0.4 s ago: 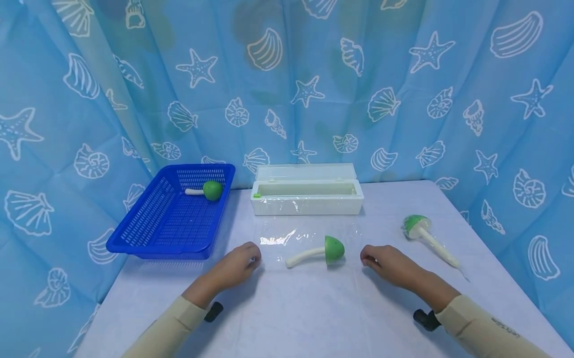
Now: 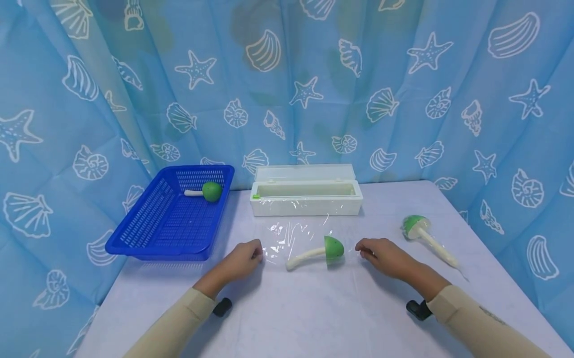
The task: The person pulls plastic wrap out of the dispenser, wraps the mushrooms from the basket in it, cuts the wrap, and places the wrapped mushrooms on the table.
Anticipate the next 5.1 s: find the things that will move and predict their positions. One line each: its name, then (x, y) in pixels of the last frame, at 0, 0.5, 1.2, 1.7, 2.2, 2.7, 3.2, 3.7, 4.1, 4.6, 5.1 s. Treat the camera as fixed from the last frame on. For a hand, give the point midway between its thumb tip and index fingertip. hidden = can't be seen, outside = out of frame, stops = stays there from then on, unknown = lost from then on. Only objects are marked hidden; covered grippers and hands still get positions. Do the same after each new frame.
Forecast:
green-capped toy mushroom: (322, 252) (319, 245) (317, 238) (318, 237) (317, 231) (315, 221) stops
sheet of clear plastic wrap: (309, 240) (308, 236) (303, 231) (304, 230) (305, 226) (305, 218) stops
left hand: (267, 254) (268, 252) (269, 247) (274, 242) (273, 232) (270, 226) (273, 221) (273, 222) (274, 218) stops
right hand: (360, 251) (359, 242) (348, 237) (344, 237) (345, 226) (345, 221) (345, 221) (352, 214) (348, 217) stops

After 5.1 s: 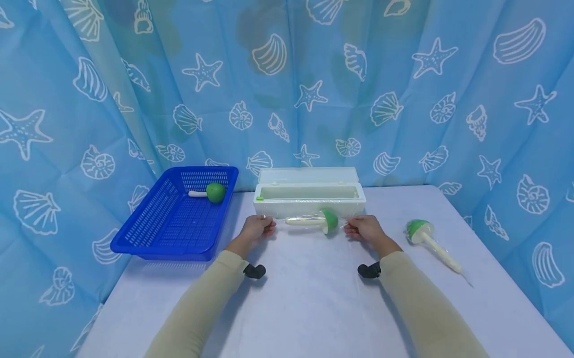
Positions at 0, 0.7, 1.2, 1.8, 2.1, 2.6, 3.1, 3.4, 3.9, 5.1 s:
sheet of clear plastic wrap: (309, 220) (308, 216) (306, 224) (305, 224) (312, 205) stops
left hand: (278, 218) (277, 218) (271, 220) (264, 205) (270, 197) (274, 197) (274, 201) stops
right hand: (350, 219) (347, 219) (356, 220) (349, 195) (324, 191) (292, 195) (271, 199) stops

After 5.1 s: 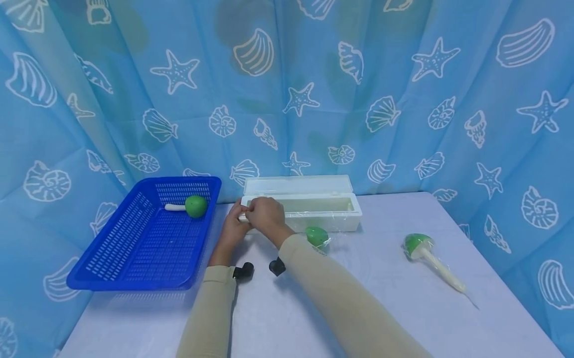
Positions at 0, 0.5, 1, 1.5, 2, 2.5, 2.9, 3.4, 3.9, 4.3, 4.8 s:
green-capped toy mushroom: (314, 237) (314, 237) (314, 237) (314, 237) (314, 237) (314, 237) (314, 237) (314, 237) (303, 241) (303, 246) (303, 246)
sheet of clear plastic wrap: (317, 234) (317, 234) (317, 234) (317, 234) (317, 234) (317, 234) (317, 234) (308, 255) (310, 256) (310, 264) (312, 264)
left hand: (259, 216) (261, 216) (262, 216) (262, 217) (262, 216) (262, 217) (260, 214) (261, 221) (267, 223) (266, 223) (269, 229)
right hand: (256, 212) (272, 211) (301, 211) (324, 210) (352, 210) (359, 208) (357, 208) (344, 216) (344, 212) (340, 219) (348, 220)

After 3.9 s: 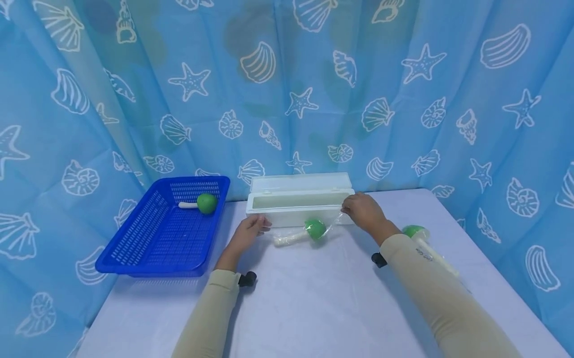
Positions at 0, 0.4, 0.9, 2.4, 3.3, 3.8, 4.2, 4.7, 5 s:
green-capped toy mushroom: (305, 233) (306, 238) (306, 238) (306, 232) (307, 229) (306, 226) (307, 227) (304, 215) (309, 218)
left hand: (272, 218) (271, 217) (274, 223) (277, 227) (302, 252) (298, 232) (303, 232) (301, 220) (305, 224)
right hand: (344, 207) (340, 213) (347, 214) (324, 223) (321, 219) (322, 217) (320, 217) (323, 209) (320, 205)

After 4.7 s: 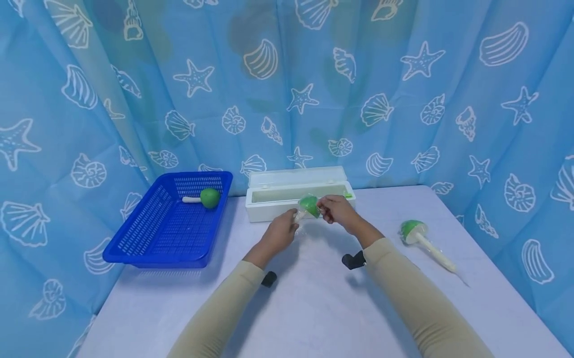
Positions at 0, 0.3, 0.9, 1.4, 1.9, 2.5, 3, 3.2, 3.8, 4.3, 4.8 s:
green-capped toy mushroom: (305, 210) (310, 212) (314, 220) (318, 217) (322, 217) (317, 221) (317, 221) (317, 222) (312, 226) (311, 220) (309, 217)
sheet of clear plastic wrap: (305, 212) (309, 213) (313, 221) (317, 218) (320, 218) (315, 221) (315, 221) (315, 222) (310, 226) (310, 221) (308, 219)
left hand: (302, 215) (306, 218) (312, 226) (315, 219) (309, 218) (302, 218) (297, 218) (296, 219) (296, 223) (302, 229) (303, 230)
right hand: (323, 203) (321, 200) (312, 205) (321, 199) (322, 197) (317, 200) (323, 192) (323, 194) (312, 203) (315, 200) (312, 205)

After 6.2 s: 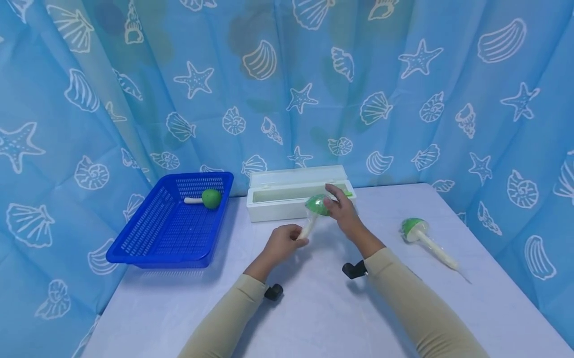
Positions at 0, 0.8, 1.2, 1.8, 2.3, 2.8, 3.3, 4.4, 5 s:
green-capped toy mushroom: (313, 214) (343, 219) (379, 234) (393, 224) (386, 222) (391, 223) stops
sheet of clear plastic wrap: (312, 216) (343, 222) (380, 237) (393, 226) (386, 224) (392, 226) stops
small green slide cutter: (349, 194) (349, 194) (349, 194) (349, 194) (349, 194) (344, 193) (344, 194) (259, 201) (250, 202)
left hand: (311, 233) (307, 239) (284, 230) (272, 214) (259, 206) (254, 202) stops
right hand: (327, 191) (346, 220) (382, 233) (402, 233) (391, 218) (350, 195) (345, 194) (271, 205) (287, 214)

